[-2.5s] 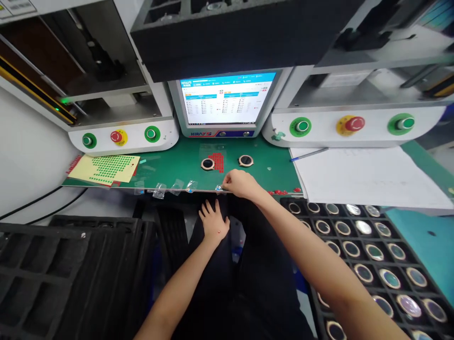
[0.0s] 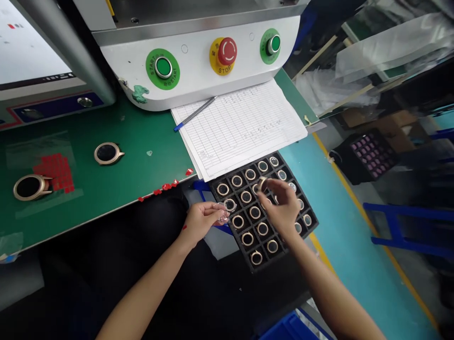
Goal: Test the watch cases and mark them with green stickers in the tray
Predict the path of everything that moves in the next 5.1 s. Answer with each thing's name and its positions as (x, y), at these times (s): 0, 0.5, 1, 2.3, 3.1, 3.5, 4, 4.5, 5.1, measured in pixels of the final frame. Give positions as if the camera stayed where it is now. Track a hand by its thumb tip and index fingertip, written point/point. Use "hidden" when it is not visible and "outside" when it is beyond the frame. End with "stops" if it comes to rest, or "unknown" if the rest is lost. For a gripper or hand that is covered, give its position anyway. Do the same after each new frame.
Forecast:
rose-gold round watch case: (264, 186) (247, 222) (247, 224) (226, 216) (222, 214) (223, 214) (228, 224) (226, 224) (253, 233)
small clear protective film: (225, 217) (227, 220) (223, 217) (217, 208) hidden hidden hidden hidden (246, 235)
left hand: (230, 211)/(228, 210) (228, 214)/(226, 212) (226, 212)/(226, 210) (218, 200)/(225, 205) (219, 200)/(223, 210) (219, 200)/(224, 209) (228, 209)/(228, 220) (226, 209)/(228, 221) (235, 254)/(248, 245)
right hand: (257, 190)/(268, 180) (252, 233)/(241, 208) (257, 230)/(238, 216) (221, 219)/(232, 212) (218, 216)/(229, 210) (218, 216)/(230, 210) (231, 232)/(228, 227) (229, 232)/(227, 226) (264, 241)/(232, 223)

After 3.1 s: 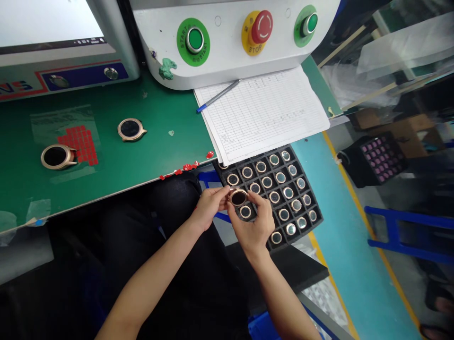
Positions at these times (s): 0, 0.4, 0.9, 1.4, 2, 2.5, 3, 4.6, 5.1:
rose-gold round watch case: (238, 197) (239, 198) (243, 207) (241, 208) (273, 215) (258, 219) (256, 217) hidden hidden
small clear protective film: hidden hidden hidden hidden (269, 214) (257, 218) (255, 217) hidden hidden
left hand: (237, 183)/(239, 194) (236, 183)/(239, 193) (243, 193)/(243, 204) (241, 194)/(243, 205) (256, 231)/(272, 222) (261, 239)/(280, 228) (264, 237)/(272, 223) (236, 191)/(237, 191) (236, 194)/(236, 193)
right hand: (234, 200)/(247, 193) (234, 200)/(247, 194) (245, 215)/(244, 209) (244, 215)/(243, 208) (284, 222)/(250, 205) (270, 225)/(230, 232) (268, 222)/(237, 216) unknown

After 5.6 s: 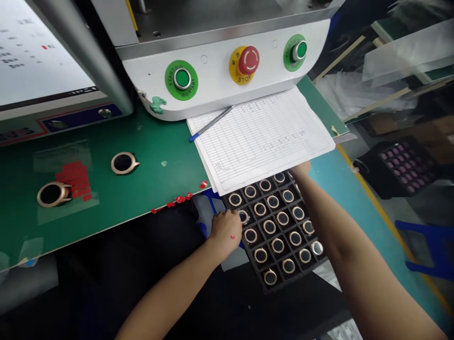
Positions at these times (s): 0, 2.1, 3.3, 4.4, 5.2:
right hand: (305, 146)/(294, 148) (184, 326)/(200, 277) unknown

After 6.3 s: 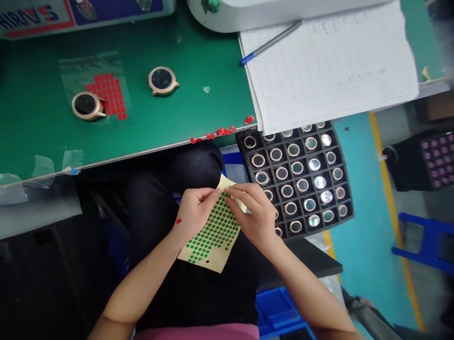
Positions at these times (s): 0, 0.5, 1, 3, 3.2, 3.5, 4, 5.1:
yellow sheet of green dot stickers: (215, 230) (216, 233) (215, 233) (232, 223) (229, 229) (223, 251) (229, 232) (234, 246)
right hand: (226, 197)/(222, 194) (227, 195)/(226, 198) (227, 198)/(220, 196) (229, 191)/(234, 199) (232, 192)/(235, 200) (234, 205)/(225, 205) (263, 172)/(262, 174) (245, 204)/(239, 201)

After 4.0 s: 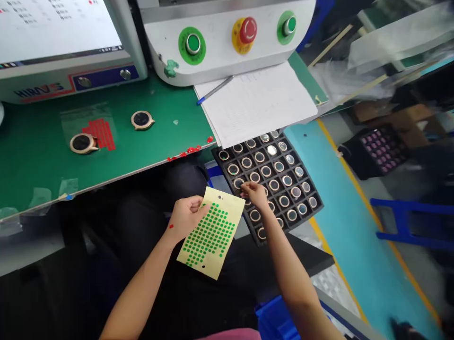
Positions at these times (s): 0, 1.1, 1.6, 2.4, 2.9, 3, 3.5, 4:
yellow sheet of green dot stickers: (211, 232) (216, 243) (215, 242) (217, 236) (224, 229) (224, 229) (224, 233) (229, 239)
left hand: (212, 205)/(211, 210) (222, 209)/(221, 216) (219, 206)/(214, 220) (216, 204)/(215, 214) (225, 208)/(221, 208) (225, 208)/(221, 208) (227, 209)/(221, 208) (231, 211)/(225, 210)
right hand: (240, 180)/(240, 182) (221, 206)/(216, 204) (222, 208)/(219, 209) (231, 206)/(229, 206) (255, 201)/(252, 205) (253, 201)/(252, 204) (257, 196)/(258, 200) (242, 210)/(239, 210)

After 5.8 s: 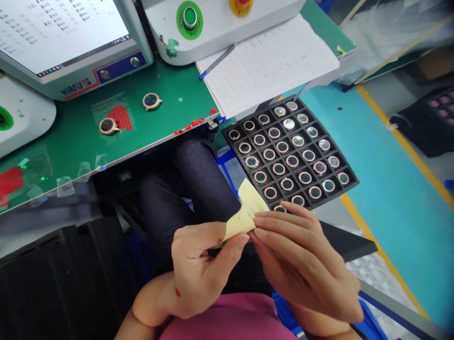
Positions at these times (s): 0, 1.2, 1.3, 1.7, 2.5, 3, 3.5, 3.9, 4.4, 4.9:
yellow sheet of green dot stickers: (243, 213) (246, 214) (250, 217) (213, 185) (236, 196) (243, 231) (243, 205) (247, 206) (235, 218) (232, 209)
left hand: (243, 228)/(237, 264) (238, 227)/(245, 239) (231, 219)/(238, 233) (206, 180)/(202, 175) (222, 193)/(229, 195) (237, 215)/(243, 216) (233, 225)/(248, 234) (235, 224)/(251, 228) (226, 209)/(228, 221) (227, 199)/(227, 207)
right hand: (251, 238)/(247, 237) (256, 235)/(247, 242) (269, 230)/(262, 236) (274, 190)/(273, 198) (261, 208)/(262, 210) (247, 219)/(242, 218) (245, 223)/(242, 222) (248, 225)/(244, 225) (296, 198)/(294, 204) (281, 210)/(281, 212)

